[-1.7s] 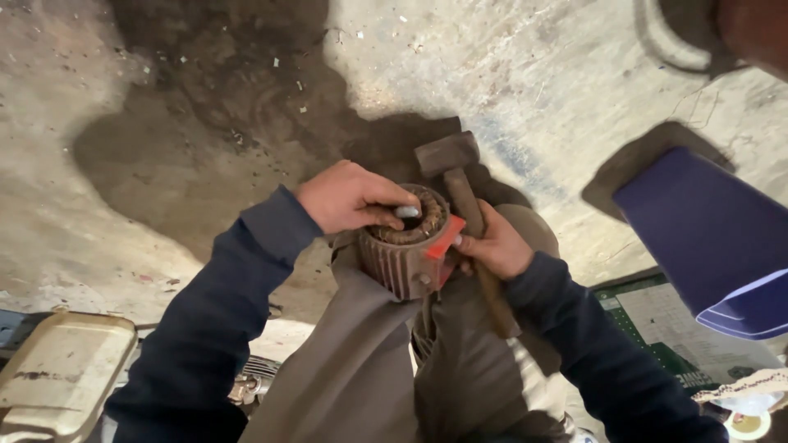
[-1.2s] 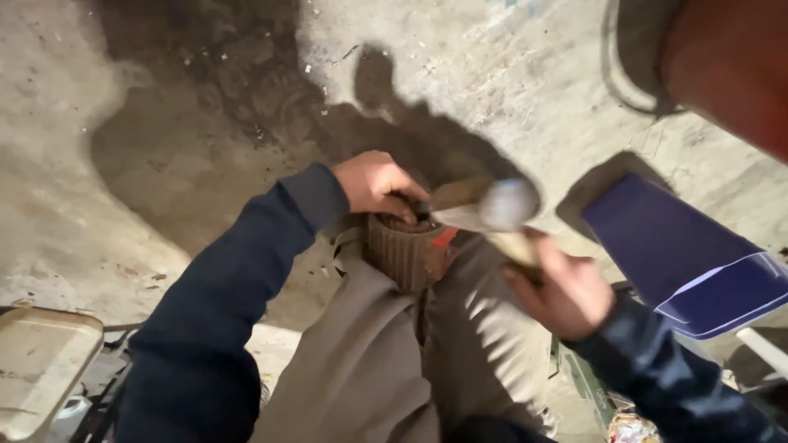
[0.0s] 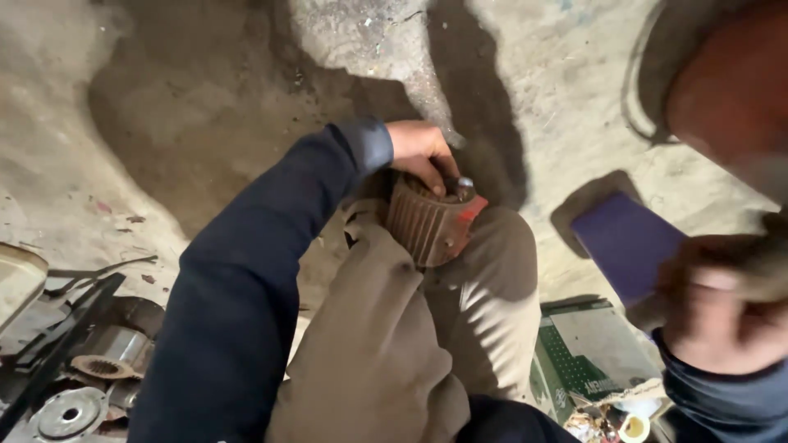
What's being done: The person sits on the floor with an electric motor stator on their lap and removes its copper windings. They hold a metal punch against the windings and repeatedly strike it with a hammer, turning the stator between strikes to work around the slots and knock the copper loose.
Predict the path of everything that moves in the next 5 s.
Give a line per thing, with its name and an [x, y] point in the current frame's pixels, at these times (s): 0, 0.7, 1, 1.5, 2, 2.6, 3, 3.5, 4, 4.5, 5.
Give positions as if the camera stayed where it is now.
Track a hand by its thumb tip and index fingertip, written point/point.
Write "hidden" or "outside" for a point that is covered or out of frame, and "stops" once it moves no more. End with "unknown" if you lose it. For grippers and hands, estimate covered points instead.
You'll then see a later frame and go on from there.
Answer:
wooden-handled club hammer: [754, 265] [520, 219] [622, 256] [509, 214] [523, 229] [544, 201] [549, 160] [556, 138] stops
metal punch: [459, 186] [463, 187] [465, 187] hidden hidden [475, 176] [416, 132] [378, 151] [392, 172] [425, 112] [475, 130]
finned motor stator with copper windings: [432, 221] [432, 221] [432, 221] [432, 221] [432, 221] [432, 221] [432, 221] [432, 221] [427, 204] stops
left hand: [436, 194]/[455, 180] [438, 198]/[453, 183] [438, 194]/[456, 181] [441, 187]/[453, 175] [442, 184]/[454, 176] [476, 182]/[469, 170] [415, 142]/[435, 126] [398, 165]/[385, 144] [418, 201]/[396, 161] [427, 122]/[428, 110] [474, 141]/[487, 123]
right hand: [705, 273]/[693, 279] [526, 254]/[545, 222] [575, 260]/[594, 240] [546, 271]/[587, 248] [544, 280]/[570, 256] [535, 218]/[536, 203] [541, 175]/[537, 167] [525, 202]/[556, 164] [472, 204]/[488, 167] [477, 199]/[481, 163] [472, 196]/[478, 160]

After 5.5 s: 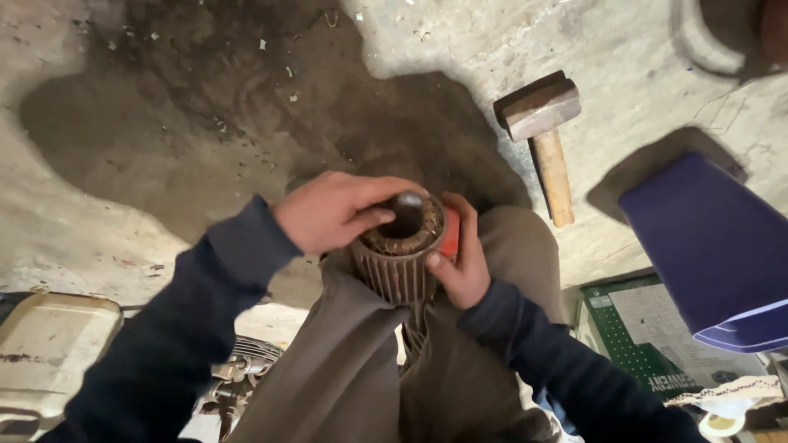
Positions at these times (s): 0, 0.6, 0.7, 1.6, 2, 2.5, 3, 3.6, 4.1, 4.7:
wooden-handled club hammer: [547, 149] [547, 149] [547, 149] [547, 149] [547, 149] [550, 161] [568, 324] [555, 375] [466, 288] [485, 266]
metal punch: [408, 202] [407, 202] [410, 209] [404, 221] [407, 227] [414, 224] [417, 227] [419, 238] [427, 228] [437, 217]
left hand: [392, 221]/[423, 190] [396, 221]/[422, 189] [397, 229]/[425, 196] [379, 225]/[424, 207] [377, 226]/[419, 213] [398, 237]/[421, 216] [394, 240]/[418, 217] [392, 251]/[415, 226] [393, 247]/[420, 224] [418, 222]/[442, 210]
right hand: [427, 256]/[449, 195] [427, 258]/[448, 198] [427, 258]/[449, 198] [427, 257]/[448, 197] [440, 256]/[455, 191] [545, 193]/[567, 149] [536, 357]/[575, 305] [518, 365]/[529, 343] [476, 319]/[491, 283] [504, 310]/[523, 280]

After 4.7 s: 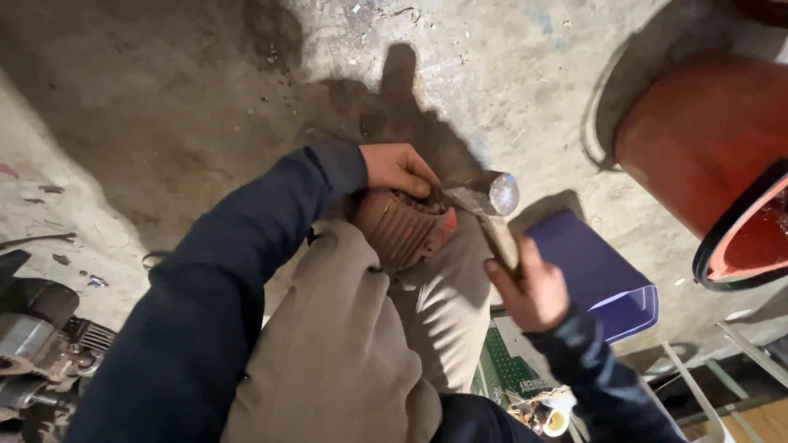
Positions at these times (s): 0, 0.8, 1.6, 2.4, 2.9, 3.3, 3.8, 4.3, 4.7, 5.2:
wooden-handled club hammer: [492, 221] [555, 266] [709, 358] [541, 260] [495, 170] [490, 149] [504, 155] stops
metal punch: [437, 193] [444, 201] [445, 202] [435, 188] [443, 179] [361, 132] [375, 181] [366, 181] [371, 173] [381, 190]
finned motor stator with copper windings: [403, 226] [403, 226] [403, 226] [403, 226] [403, 226] [403, 226] [405, 209] [404, 198] [407, 197] [416, 208]
left hand: [423, 193]/[440, 190] [429, 195]/[441, 192] [432, 199]/[440, 197] [427, 189]/[436, 190] [439, 192]/[447, 181] [378, 148]/[376, 145] [396, 208]/[384, 156] [394, 208]/[372, 165] [399, 202]/[375, 158] [402, 211]/[381, 174]
right hand: [493, 265]/[508, 243] [526, 276]/[573, 257] [655, 301]/[639, 324] [510, 294]/[516, 274] [505, 190]/[496, 190] [495, 163]/[513, 143] [439, 209]/[463, 179] [452, 194]/[458, 156] [456, 182]/[455, 158] [474, 168]/[449, 159]

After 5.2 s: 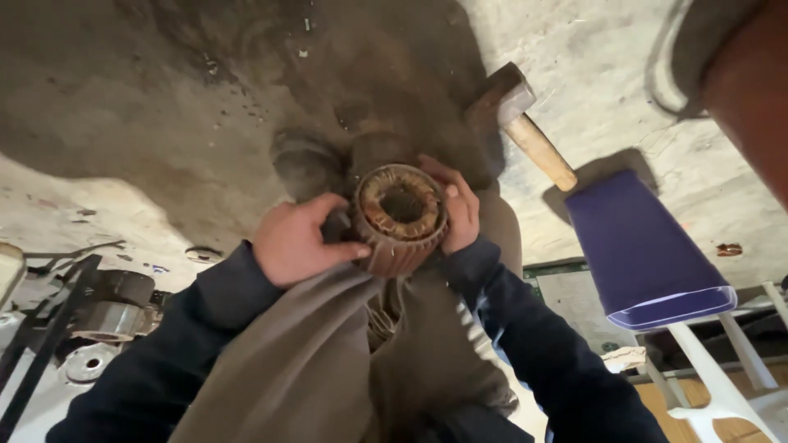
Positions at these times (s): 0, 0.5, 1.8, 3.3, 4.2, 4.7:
metal punch: [336, 225] [347, 200] [303, 230] [403, 188] [416, 189] [417, 204]
finned motor stator with copper windings: [399, 219] [412, 217] [393, 237] [386, 224] [391, 231] [391, 231]
left hand: [360, 251]/[340, 200] [369, 231]/[352, 177] [332, 262]/[337, 214] [413, 201]/[426, 187] [403, 200]/[433, 181] [396, 203]/[436, 191]
right hand: [454, 185]/[430, 164] [467, 198]/[456, 158] [446, 253]/[435, 195] [442, 249]/[458, 204] [544, 180]/[563, 159] [529, 168]/[555, 133]

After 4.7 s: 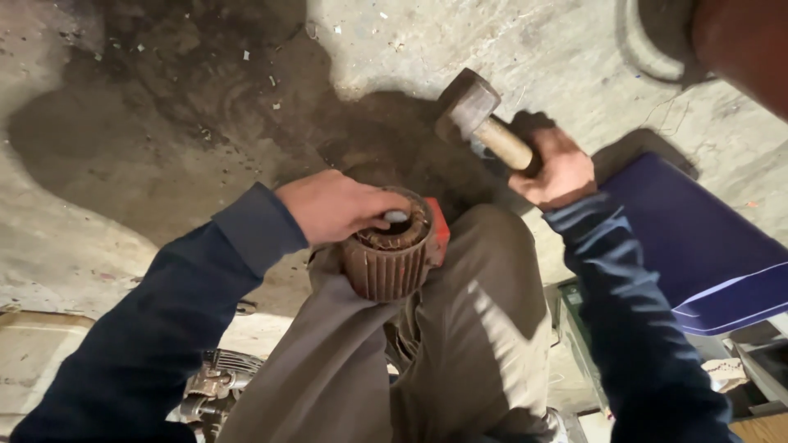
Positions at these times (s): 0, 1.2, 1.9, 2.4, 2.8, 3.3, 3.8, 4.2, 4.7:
wooden-handled club hammer: [496, 137] [554, 264] [493, 241] [496, 252] [525, 269] [494, 255] [503, 239] [640, 317] [611, 281]
metal punch: [395, 218] [408, 241] [397, 234] [405, 236] [418, 245] [408, 237] [404, 231] [421, 244] [408, 262]
left hand: [377, 220]/[411, 203] [387, 247]/[416, 230] [387, 248]/[417, 236] [391, 251]/[417, 231] [391, 249]/[420, 233] [393, 251]/[419, 235] [395, 250]/[420, 231] [390, 249]/[414, 231] [404, 278]/[428, 250]
right hand: [515, 173]/[530, 135] [536, 322]/[566, 283] [521, 309]/[532, 280] [499, 311]/[520, 272] [517, 317]/[537, 288] [515, 315]/[542, 276] [506, 312]/[527, 266] [504, 323]/[543, 277] [564, 324]/[599, 282]

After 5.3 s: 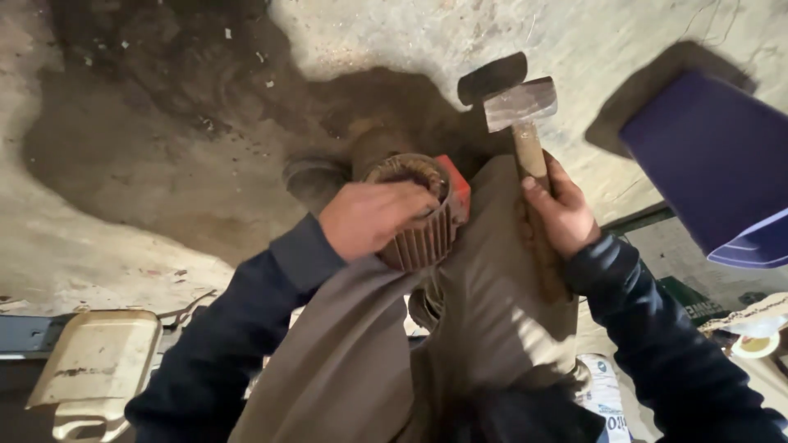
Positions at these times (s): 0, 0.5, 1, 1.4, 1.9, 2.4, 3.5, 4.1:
wooden-handled club hammer: [527, 148] [514, 133] [520, 132] [519, 131] [519, 127] [522, 127] [520, 121] [533, 141]
metal punch: [422, 212] [414, 201] [406, 189] [337, 178] [379, 171] [378, 166] [373, 152] [400, 181]
left hand: [411, 222]/[426, 197] [418, 230]/[434, 202] [410, 213]/[419, 175] [347, 199]/[355, 165] [382, 191]/[394, 162] [360, 175]/[406, 155] [371, 169]/[391, 146] [376, 174]/[405, 167]
right hand: [528, 181]/[527, 149] [515, 169]/[515, 134] [511, 170]/[520, 137] [510, 168]/[514, 137] [510, 163]/[514, 141] [514, 163]/[516, 144] [514, 156]/[517, 141] [532, 205]/[557, 143]

